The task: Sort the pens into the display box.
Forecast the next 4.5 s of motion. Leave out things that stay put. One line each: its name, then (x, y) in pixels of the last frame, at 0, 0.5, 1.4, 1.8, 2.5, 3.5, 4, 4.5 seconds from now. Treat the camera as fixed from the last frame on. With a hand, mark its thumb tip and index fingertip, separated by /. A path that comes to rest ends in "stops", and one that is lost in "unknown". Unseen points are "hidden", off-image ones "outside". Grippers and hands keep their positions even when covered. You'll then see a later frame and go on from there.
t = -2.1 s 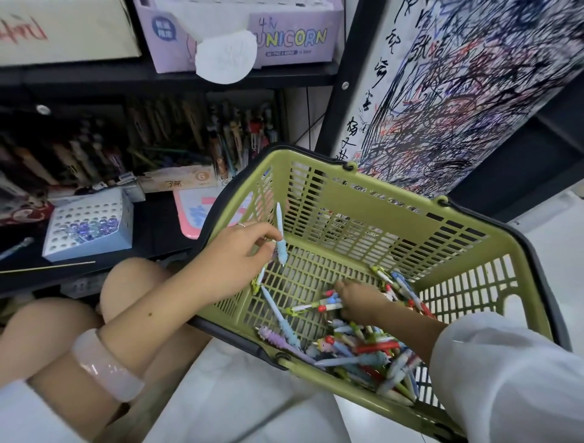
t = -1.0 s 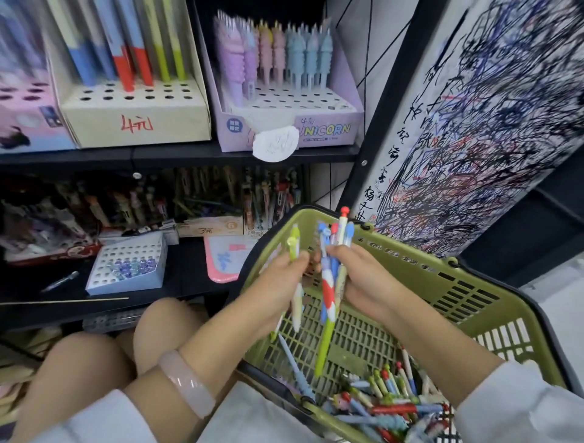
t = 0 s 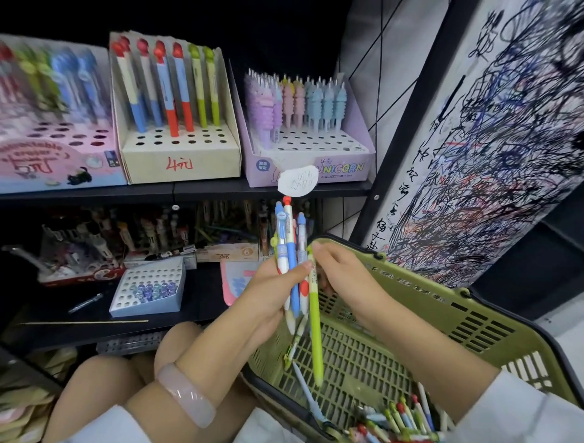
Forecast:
green ball-top pen: (315, 320) (255, 216) (202, 98) (200, 91) stops
blue and white eraser pen: (303, 263) (230, 226) (149, 196) (156, 190) (83, 61) (63, 88) stops
pink and white eraser pen: hidden (220, 216) (136, 178) (138, 167) (38, 162) (61, 170) outside (9, 72)
blue and cream pen with red top: (291, 256) (215, 219) (127, 186) (128, 180) (30, 173) (35, 172) outside outside
green and white eraser pen: (283, 288) (208, 251) (119, 221) (127, 221) (38, 217) (50, 220) outside outside
blue and white eraser pen: (282, 251) (206, 212) (114, 175) (115, 176) (11, 167) (8, 166) outside outside
left hand: (310, 260)/(313, 256) (232, 218)/(237, 221) (146, 189)/(157, 184) (148, 183)/(167, 182) (54, 169)/(74, 174) (53, 168)/(69, 164) outside outside
right hand: (312, 239)/(305, 262) (266, 161)/(267, 169) (196, 78)/(208, 77) (140, 140)/(147, 154) (83, 14)/(83, 22) (47, 119)/(42, 131) outside outside/(5, 21)

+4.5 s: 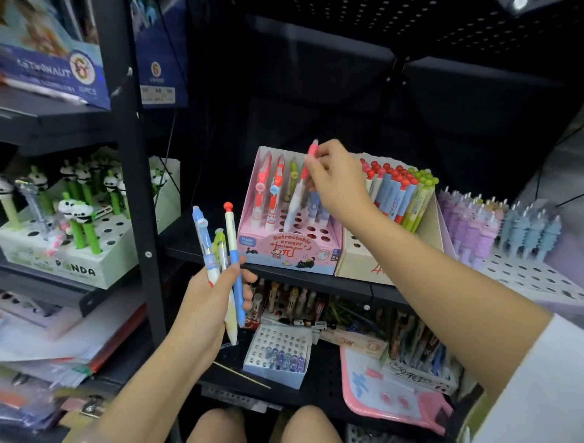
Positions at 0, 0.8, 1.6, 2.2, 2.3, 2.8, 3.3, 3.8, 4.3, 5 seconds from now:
pink and white eraser pen: (300, 187) (290, 201) stops
blue and cream pen with red top: (235, 265) (306, 267) (383, 198) (393, 203) stops
green and white eraser pen: (226, 285) (289, 291) (311, 285) (329, 282) (332, 279) (371, 250) (441, 202) (444, 201) (387, 160) (300, 177)
blue and white eraser pen: (208, 256) (273, 258) (295, 260) (313, 260) (316, 259) (337, 260) (346, 265) (347, 263) (307, 243) (257, 249)
left hand: (236, 261)/(248, 256) (301, 265)/(308, 256) (318, 264)/(326, 260) (335, 266)/(342, 263) (340, 264)/(346, 261) (356, 268)/(366, 268) (356, 273)/(364, 277) (348, 266)/(363, 275) (306, 246)/(328, 253) (261, 244)/(280, 246)
right hand: (308, 151)/(311, 155) (299, 224)/(302, 235) (377, 184)/(392, 201) (393, 182)/(383, 158) (389, 188)/(382, 161) (375, 223)/(371, 237) (444, 181)/(438, 183) (444, 176)/(442, 180) (398, 112)/(388, 123) (289, 168)/(297, 161)

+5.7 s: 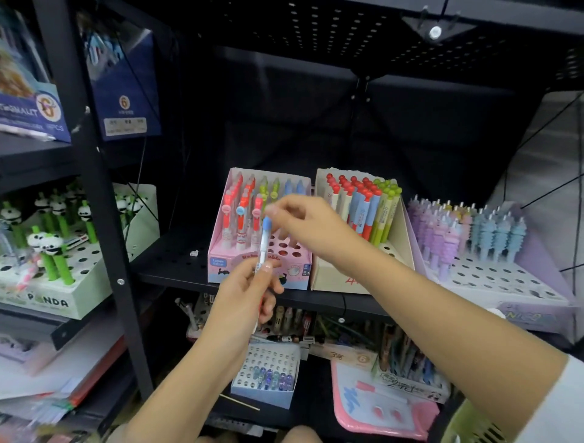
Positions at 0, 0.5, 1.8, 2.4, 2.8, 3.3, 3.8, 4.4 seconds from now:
blue and white eraser pen: (262, 260) (295, 225) (302, 220) hidden hidden hidden hidden hidden
left hand: (267, 261)/(284, 264) (266, 255)/(282, 253) (303, 298)/(314, 290) outside outside outside outside outside
right hand: (264, 208)/(262, 219) (311, 193)/(295, 189) (309, 239)/(305, 237) outside outside outside outside outside

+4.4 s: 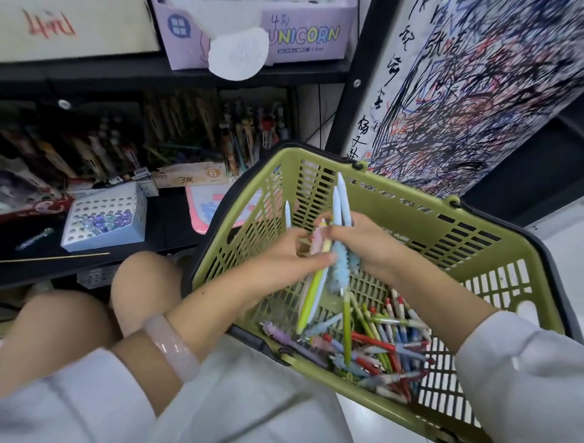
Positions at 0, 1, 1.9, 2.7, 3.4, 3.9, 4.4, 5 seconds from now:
light blue unicorn pen: (347, 219) (353, 188) (242, 191) (182, 58) outside outside outside outside
green ball-top pen: (347, 320) (315, 276) (237, 188) (171, 154) (206, 55) (179, 4) (161, 7) (125, 7)
light blue unicorn pen: (339, 239) (277, 179) (218, 158) (142, 103) outside outside outside outside
light blue unicorn pen: hidden (280, 224) (231, 183) (162, 153) (195, 85) (172, 43) (157, 47) (118, 30)
green ball-top pen: (313, 288) (262, 225) (212, 205) (140, 161) (168, 66) (145, 18) (128, 23) (84, 26)
pink unicorn pen: (316, 247) (256, 195) (194, 174) (109, 121) (143, 17) outside outside outside
left hand: (339, 249)/(322, 226) (292, 207)/(280, 180) (239, 167)/(246, 155) (176, 127)/(148, 105) (215, 36)/outside outside outside outside
right hand: (316, 233)/(313, 227) (339, 173)/(323, 187) (226, 156)/(220, 186) (203, 89)/(191, 100) outside/(217, 7) outside outside outside

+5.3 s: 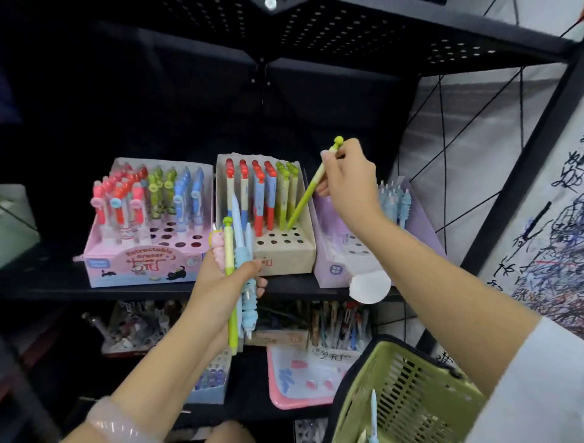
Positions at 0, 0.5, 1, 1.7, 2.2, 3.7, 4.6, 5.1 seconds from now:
green ball-top pen: (313, 185) (302, 185) (300, 191) (296, 199) stops
light blue unicorn pen: (240, 242) (220, 242) (234, 247) (310, 275) (425, 196) hidden (400, 215) (400, 215)
light blue unicorn pen: (249, 283) (228, 287) (239, 290) (308, 302) (349, 278) (391, 197) (422, 203) (414, 214)
light blue unicorn pen: hidden hidden hidden hidden (334, 275) (305, 282) (316, 284) (322, 283)
green ball-top pen: (231, 285) (210, 290) (220, 290) (292, 291) (329, 277) (296, 283) (307, 290) (305, 288)
pink unicorn pen: (220, 256) (200, 257) (214, 258) (288, 259) (320, 246) (286, 255) (301, 267) (298, 272)
left hand: (258, 258)/(251, 246) (240, 262)/(233, 251) (254, 259)/(248, 252) (313, 245)/(319, 257) (350, 252)/(347, 251) (315, 250)/(318, 248) (327, 263)/(327, 261) (325, 259)/(326, 258)
right hand: (327, 148)/(331, 161) (303, 151)/(315, 153) (275, 196)/(268, 187) (346, 230)/(329, 230) (413, 209)/(412, 209) (385, 217)/(388, 214) (417, 214)/(416, 220) (414, 232)/(417, 235)

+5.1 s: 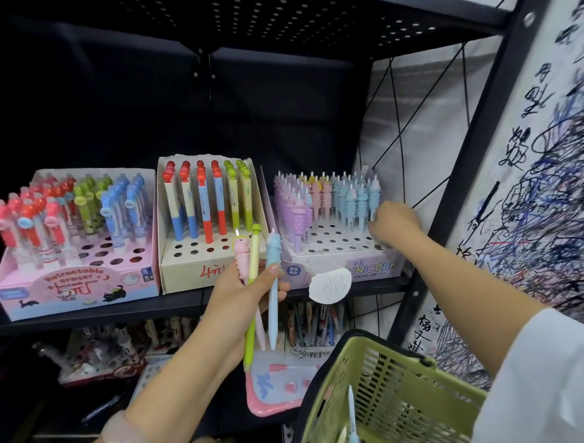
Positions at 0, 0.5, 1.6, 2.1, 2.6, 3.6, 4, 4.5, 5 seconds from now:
light blue unicorn pen: (273, 288) (270, 289) (358, 213) (354, 213) (354, 213) (354, 213) (354, 213) hidden hidden
green ball-top pen: (252, 297) (241, 300) (258, 314) (248, 310) (255, 187) (236, 203) stops
pink unicorn pen: (247, 279) (238, 286) (255, 295) (236, 288) (192, 310) (207, 293) (332, 176) (316, 194) (306, 193)
left hand: (275, 261)/(278, 261) (265, 262)/(272, 260) (268, 277)/(271, 278) (253, 270)/(261, 268) (193, 271)/(210, 273) (206, 265)/(218, 271) (252, 245)/(259, 229) (263, 248)/(271, 230) (259, 256)/(270, 239)
right hand: (377, 222)/(380, 224) (268, 237)/(266, 255) (357, 202)/(362, 200) (251, 242)/(255, 261) (260, 148)/(264, 159) (205, 239)/(200, 248) (345, 134)/(343, 142) (318, 166)/(325, 173) (314, 189)/(312, 195)

